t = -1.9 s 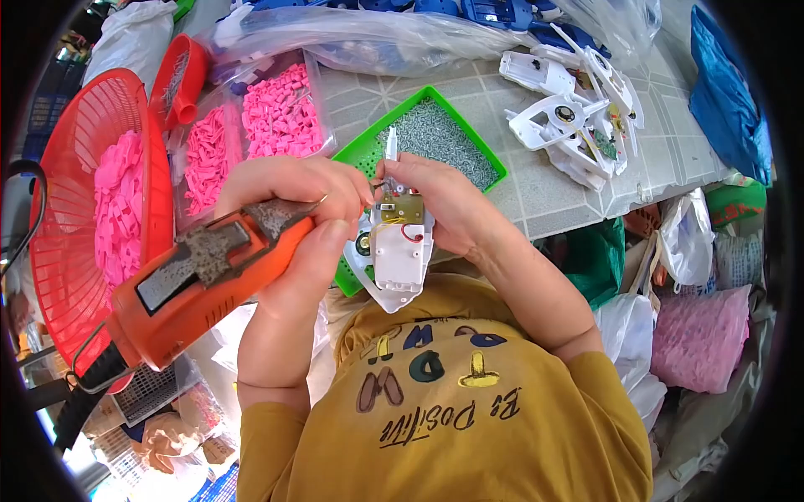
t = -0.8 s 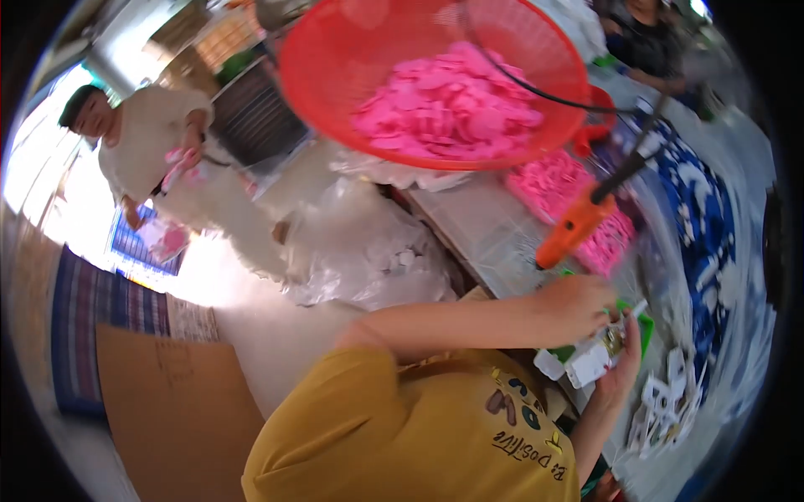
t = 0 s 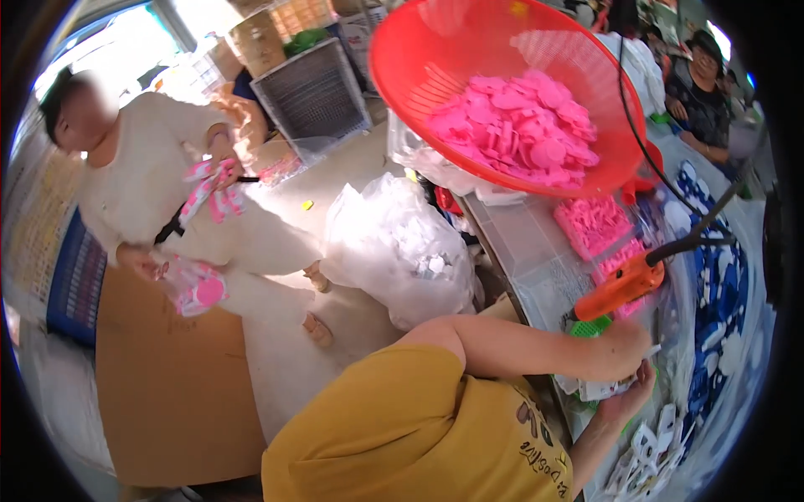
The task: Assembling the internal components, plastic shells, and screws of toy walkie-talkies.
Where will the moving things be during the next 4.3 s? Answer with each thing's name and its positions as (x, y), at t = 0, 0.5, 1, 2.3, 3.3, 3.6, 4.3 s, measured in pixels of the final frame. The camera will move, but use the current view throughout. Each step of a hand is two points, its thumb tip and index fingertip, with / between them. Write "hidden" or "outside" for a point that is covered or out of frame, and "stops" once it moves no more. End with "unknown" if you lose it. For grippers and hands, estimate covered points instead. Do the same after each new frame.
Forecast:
open white walkie-talkie shell with circuit board: (605, 383) (598, 361) (603, 364) (608, 370) stops
left hand: (628, 357)/(625, 353) (629, 337)/(625, 331) (624, 340)/(627, 336) (621, 349)/(621, 345) (616, 354)/(620, 343) (618, 353)/(623, 348) (613, 355)/(616, 349)
right hand: (648, 362)/(641, 349) (619, 359)/(630, 331) (614, 363)/(631, 339) (610, 370)/(635, 342) (610, 373)/(630, 340) stops

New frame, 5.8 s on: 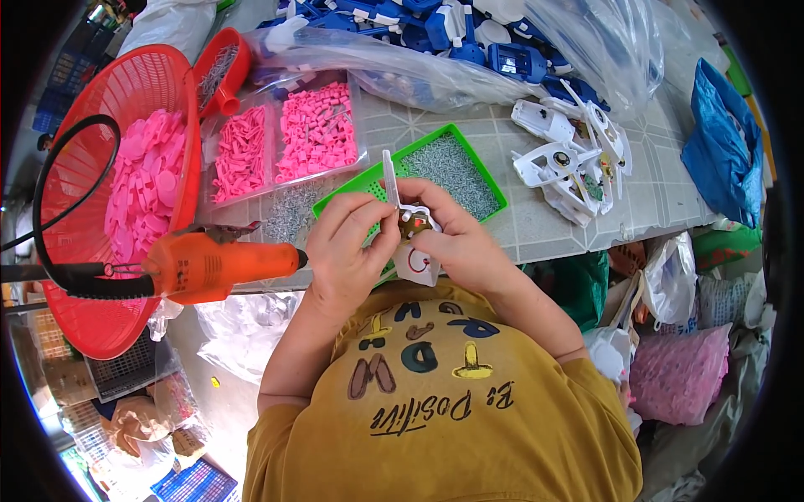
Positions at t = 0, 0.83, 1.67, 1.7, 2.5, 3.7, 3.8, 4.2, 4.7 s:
open white walkie-talkie shell with circuit board: (415, 240) (413, 241) (416, 246) (416, 246) (413, 247) (393, 257) (404, 262) (421, 264) (425, 272)
left hand: (390, 216)/(386, 203) (384, 218)/(381, 210) (390, 222)/(384, 213) (390, 223)/(384, 213) (386, 228)/(381, 217) (388, 210)/(383, 207) (396, 211)/(392, 207) (410, 212)/(407, 206) (404, 215)/(401, 198)
right hand: (414, 241)/(388, 187) (413, 243)/(386, 192) (416, 246)/(391, 193) (417, 246)/(391, 193) (413, 247)/(386, 196) (403, 212)/(394, 198) (416, 214)/(406, 199) (437, 217)/(427, 201) (432, 224)/(422, 213)

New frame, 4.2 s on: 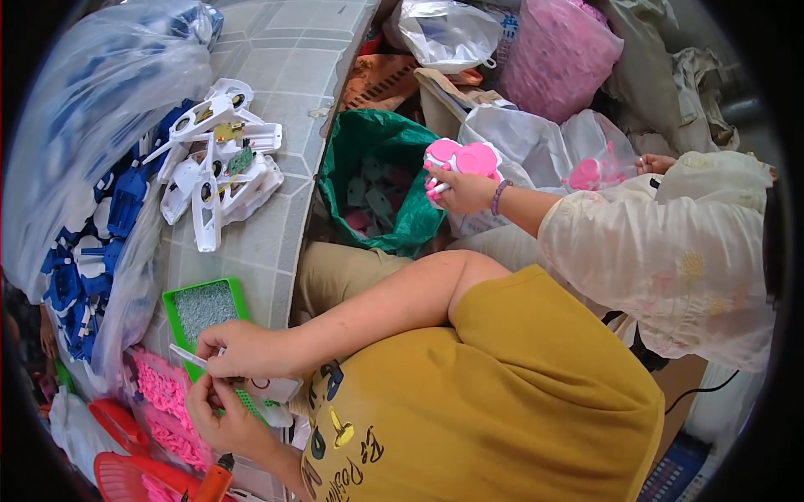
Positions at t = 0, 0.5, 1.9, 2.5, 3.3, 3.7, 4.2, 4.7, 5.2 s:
orange electric screwdriver: (214, 484) (214, 484) (214, 484) outside (167, 491) (160, 490) (157, 488) (149, 483) (138, 490)
open white walkie-talkie shell with circuit board: (258, 383) (265, 383) (247, 394) (245, 364) stops
left hand: (213, 378)/(208, 378) (216, 380)/(203, 377) (293, 501)/(281, 493) (194, 493)/(167, 472) (177, 425)/(157, 433) (180, 433)/(148, 427) (180, 417)/(157, 425) (177, 410)/(154, 419) (169, 422)/(148, 427)
right hand: (210, 370)/(203, 365) (218, 373)/(215, 368) (207, 389)/(202, 384) (200, 352)/(200, 354) (198, 348)/(197, 353) (198, 347)/(197, 354) (197, 339)/(195, 347) (197, 343)/(195, 346) (195, 337)/(196, 346)

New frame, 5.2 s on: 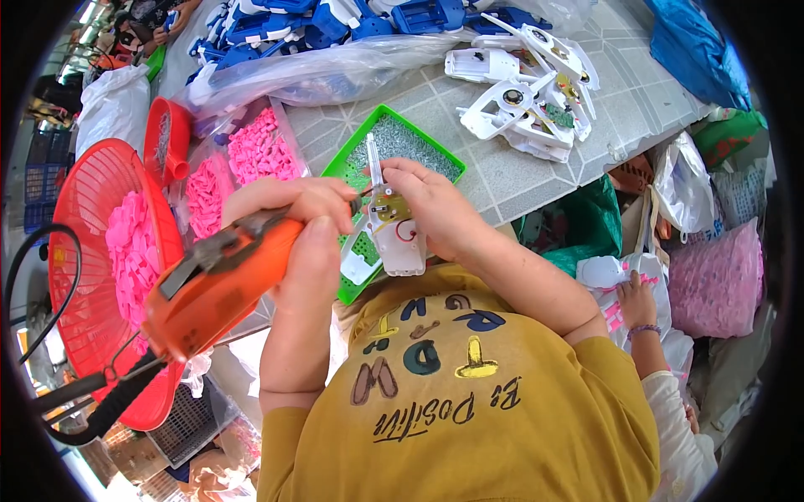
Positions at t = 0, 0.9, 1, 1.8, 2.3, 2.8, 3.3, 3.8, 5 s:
orange electric screwdriver: (221, 282) (196, 316) stops
open white walkie-talkie shell with circuit board: (397, 228) (422, 224) (421, 225) (429, 238) (440, 239) (440, 243) (434, 243) (433, 240) (417, 243)
left hand: (325, 216)/(283, 191) (254, 293)/(238, 286) (256, 296)/(242, 292) (390, 172)/(396, 149) (392, 157)/(395, 138) (396, 172)/(397, 142) (389, 182)/(385, 142) (397, 185)/(394, 159) (400, 181)/(394, 176)
right hand: (385, 168)/(364, 171) (405, 168)/(388, 177) (406, 168)/(389, 177) (406, 195)/(388, 198) (439, 172)/(402, 191) (438, 171)/(399, 185) (426, 179)/(398, 193) (425, 178)/(400, 186) (416, 178)/(402, 176)

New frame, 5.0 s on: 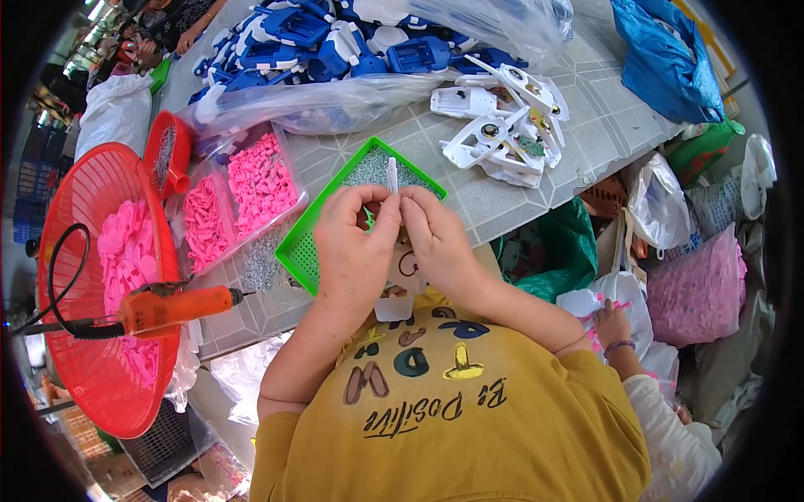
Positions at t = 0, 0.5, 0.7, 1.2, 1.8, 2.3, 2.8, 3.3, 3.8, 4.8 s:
open white walkie-talkie shell with circuit board: (403, 257) (401, 259) (404, 260) (412, 260) (408, 267) (411, 268) (420, 260) (441, 216) (395, 214) (324, 182)
left hand: (390, 202)/(384, 198) (388, 206)/(381, 204) (391, 209)/(384, 212) (393, 215)/(386, 212) (379, 190)/(381, 186) (382, 195)/(381, 190) (370, 191)/(371, 182) (390, 219)/(380, 199) (388, 235)/(365, 194) (316, 198)/(332, 174)
right hand: (403, 200)/(391, 199) (402, 205)/(393, 205) (403, 203)/(389, 213) (404, 200)/(382, 209) (391, 222)/(376, 227) (411, 207)/(375, 225) (419, 194)/(382, 206) (457, 151)/(425, 152) (436, 166)/(426, 148) (463, 191)/(477, 172)

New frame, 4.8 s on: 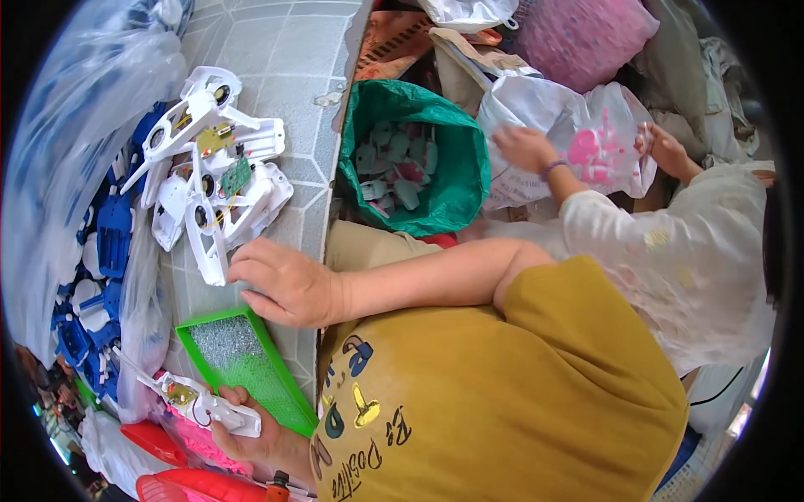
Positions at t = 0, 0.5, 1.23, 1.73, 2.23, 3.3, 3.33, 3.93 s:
open white walkie-talkie shell with circuit board: (201, 403) (213, 383) (250, 412) (249, 416) (243, 407) (247, 416) (246, 418) (256, 413)
pink and white toy walkie-talkies with clear bag: hidden outside outside outside outside outside outside (265, 7)
left hand: (211, 425)/(197, 384) (225, 391)/(203, 378) (289, 421)/(255, 420) (296, 421)/(257, 419) (281, 412)/(245, 415) (258, 438)/(251, 410) (260, 437)/(252, 411) (288, 425)/(260, 411)
right hand: (248, 298)/(231, 277) (251, 296)/(231, 284) (261, 289)/(240, 283) (261, 289)/(238, 284) (265, 287)/(237, 283) (269, 290)/(246, 289) (271, 289)/(250, 290) (310, 72)/(271, 35)

